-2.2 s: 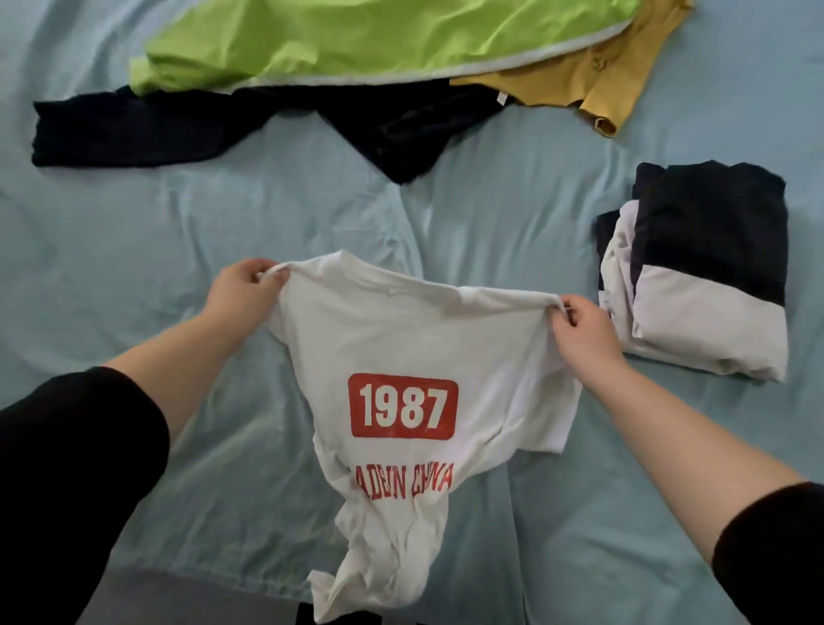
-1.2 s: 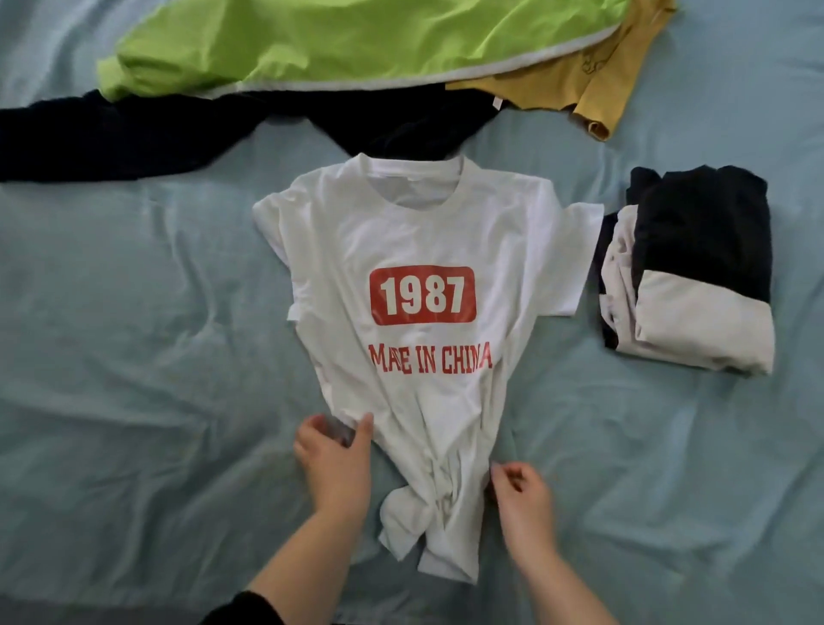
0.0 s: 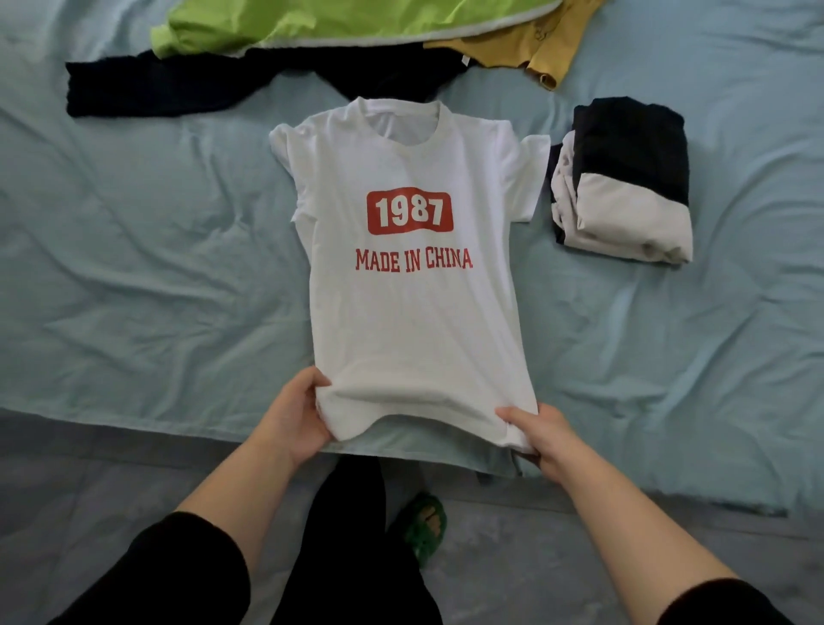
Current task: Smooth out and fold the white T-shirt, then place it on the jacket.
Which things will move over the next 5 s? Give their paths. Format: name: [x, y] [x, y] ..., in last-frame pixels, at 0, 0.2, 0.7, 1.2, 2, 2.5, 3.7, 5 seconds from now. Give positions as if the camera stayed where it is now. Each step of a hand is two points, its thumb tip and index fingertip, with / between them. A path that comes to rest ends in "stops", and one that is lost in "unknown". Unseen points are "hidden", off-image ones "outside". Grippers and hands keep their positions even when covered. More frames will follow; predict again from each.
white printed T-shirt: [415, 273] [414, 275] [406, 297] [406, 296] [398, 282] [386, 272] [382, 270] [394, 286]
left hand: [335, 387]/[353, 370] [302, 378]/[306, 392] [266, 430]/[261, 435] [301, 333]/[294, 339] [294, 211]/[305, 215] [266, 190]/[256, 180] [253, 185]/[252, 184] [280, 233]/[280, 199]
right hand: [494, 411]/[502, 404] [531, 388]/[524, 406] [543, 453]/[553, 463] [411, 367]/[421, 328] [317, 277]/[329, 238] [312, 246]/[336, 212] [312, 245]/[336, 213] [255, 287]/[278, 249]

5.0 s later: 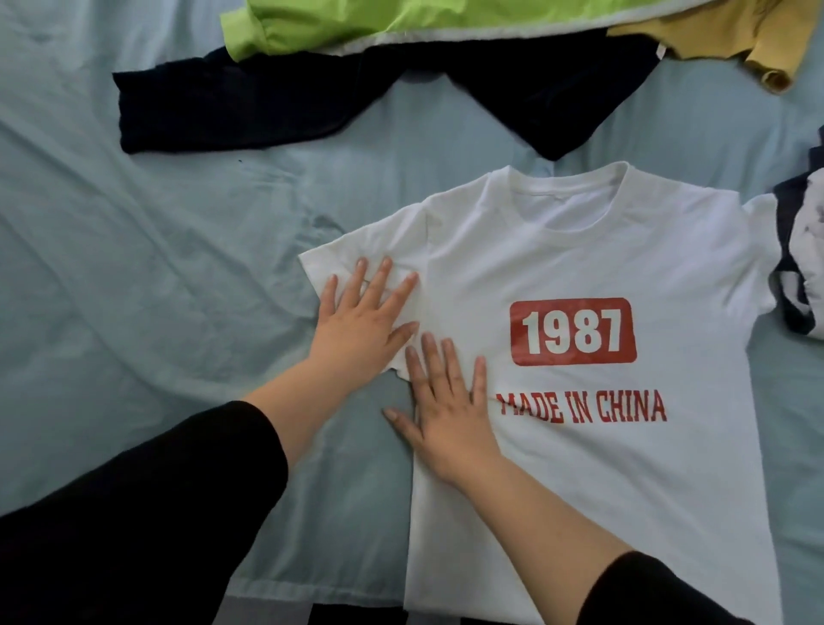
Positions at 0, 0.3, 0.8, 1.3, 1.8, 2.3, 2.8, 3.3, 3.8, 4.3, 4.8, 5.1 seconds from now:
white printed T-shirt: [579, 406] [579, 406] [584, 390] [596, 390] [587, 387] [580, 386] [561, 391] [561, 391] [561, 391] [561, 391] [557, 390] [576, 410]
left hand: [415, 320]/[409, 269] [443, 219]/[435, 187] [432, 172]/[431, 166] [624, 305]/[585, 239] [733, 309]/[614, 241] [730, 306]/[613, 242] [733, 307]/[613, 242] [671, 319]/[612, 247] [503, 463]/[487, 408] [471, 606]/[417, 540] [432, 621]/outside outside
right hand: [390, 404]/[413, 344] [553, 251]/[552, 213] [662, 168]/[649, 166] [768, 302]/[767, 288] [763, 267]/[759, 271] [792, 245]/[806, 253] [731, 263]/[725, 227] [665, 320]/[656, 278] [644, 438]/[678, 391] outside/[670, 561] outside outside

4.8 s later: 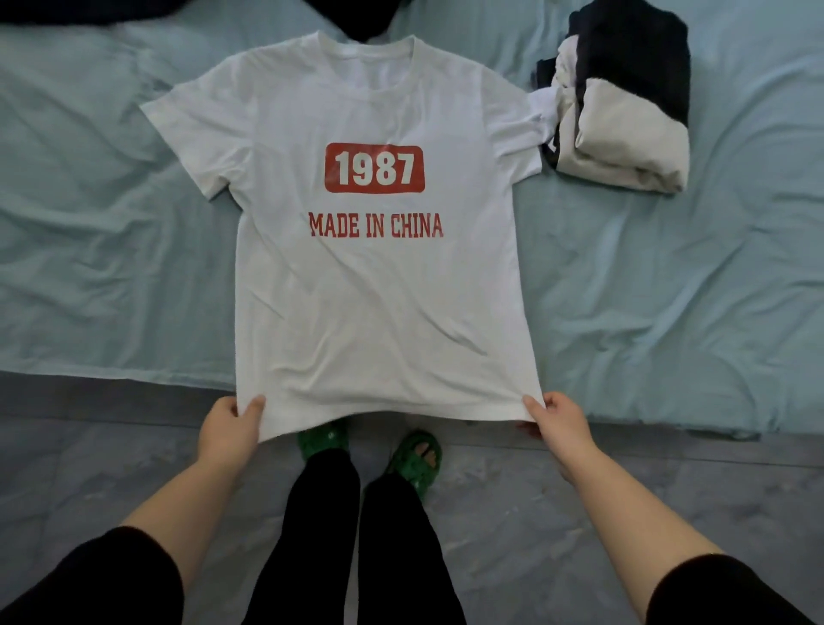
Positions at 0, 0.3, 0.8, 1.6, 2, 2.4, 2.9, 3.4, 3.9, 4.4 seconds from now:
white printed T-shirt: [377, 232] [378, 234] [376, 213] [375, 205] [370, 163] [372, 161] [368, 136] [368, 136] [368, 136] [362, 159]
left hand: [259, 396]/[251, 408] [233, 410]/[234, 420] [222, 264]/[222, 251] [307, 204]/[295, 194] [297, 99]/[283, 101] [294, 84]/[278, 91] [317, 77]/[318, 37] [336, 135]/[327, 94] [311, 213]/[314, 228] [234, 241]/[226, 243]
right hand: [525, 397]/[529, 410] [541, 401]/[547, 409] [531, 244]/[536, 248] [442, 202]/[454, 201] [434, 89]/[454, 90] [435, 85]/[454, 91] [412, 78]/[418, 48] [379, 145]/[387, 109] [447, 204]/[441, 218] [480, 243]/[484, 242]

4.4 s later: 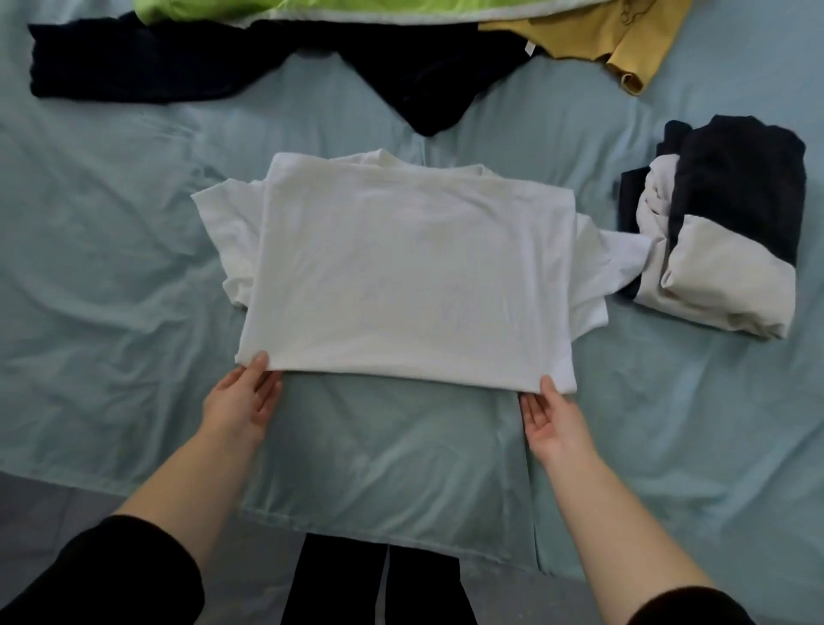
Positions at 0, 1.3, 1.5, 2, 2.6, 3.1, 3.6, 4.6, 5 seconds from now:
white printed T-shirt: [415, 273] [434, 298] [508, 374] [504, 377] [447, 341] [433, 306] [423, 318] [385, 319] [320, 335]
left hand: [266, 354]/[258, 355] [612, 321]/[615, 280] [620, 312]/[612, 302] [646, 323]/[643, 320] [538, 309]/[546, 323] [557, 350]/[554, 308] [523, 380]/[539, 322] [251, 317]/[242, 319] [215, 335]/[208, 343]
right hand: [536, 378]/[540, 377] [590, 372]/[592, 372] [600, 385]/[606, 386] [603, 400]/[607, 411] [567, 391]/[586, 400] [581, 429]/[578, 413] [541, 445]/[566, 397] [241, 256]/[253, 235] [210, 251]/[200, 243]

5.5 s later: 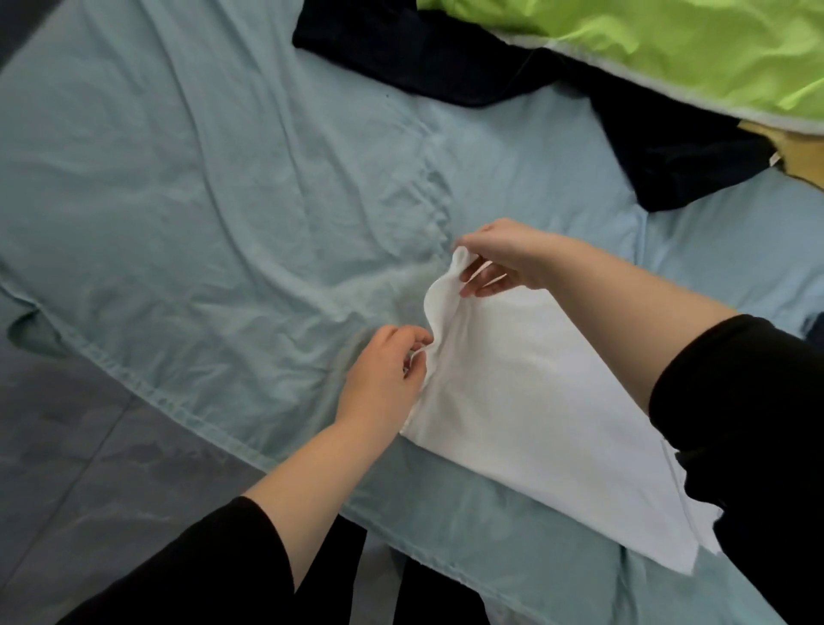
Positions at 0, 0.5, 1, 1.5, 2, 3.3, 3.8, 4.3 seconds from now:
white printed T-shirt: [560, 399] [580, 407] [595, 389] [643, 399] [659, 429] [655, 433] [681, 447] outside
left hand: [420, 355]/[431, 341] [466, 367]/[469, 369] [454, 377]/[436, 371] [526, 415]/[516, 420] [698, 513]/[703, 511] [610, 513]/[633, 446] [662, 405]/[677, 413] outside
right hand: [461, 254]/[459, 265] [499, 273]/[494, 270] [516, 266]/[511, 279] [546, 304]/[558, 323] [742, 403]/[738, 422] [663, 519]/[693, 468] [724, 456]/[728, 459] outside

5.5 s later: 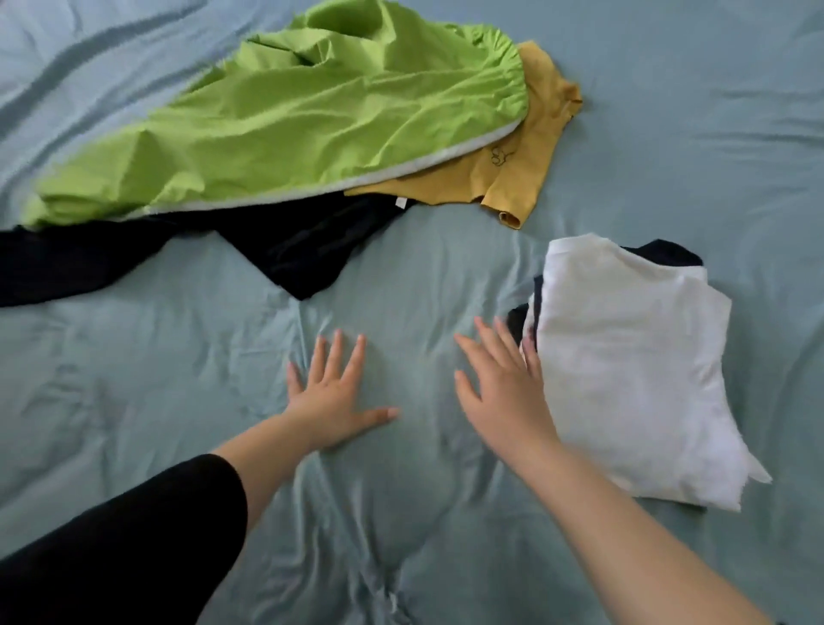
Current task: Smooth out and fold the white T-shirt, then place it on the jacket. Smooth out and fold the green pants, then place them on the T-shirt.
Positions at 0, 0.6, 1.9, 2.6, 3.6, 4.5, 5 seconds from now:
lime green pants: [315, 116] [315, 116] [281, 356] [316, 453] outside [320, 446] [244, 490]
left hand: [401, 408]/[355, 331] [325, 286]/[229, 282] [275, 531]/[270, 515] [259, 445]/[246, 420] [143, 550]/[163, 535] [175, 568]/[202, 460] [141, 606]/[179, 611]
right hand: [457, 369]/[455, 330] [296, 196]/[296, 161] [348, 532]/[356, 549] [344, 559]/[423, 510] [424, 536]/[422, 536] [282, 589]/[289, 578] [217, 553]/[235, 546]

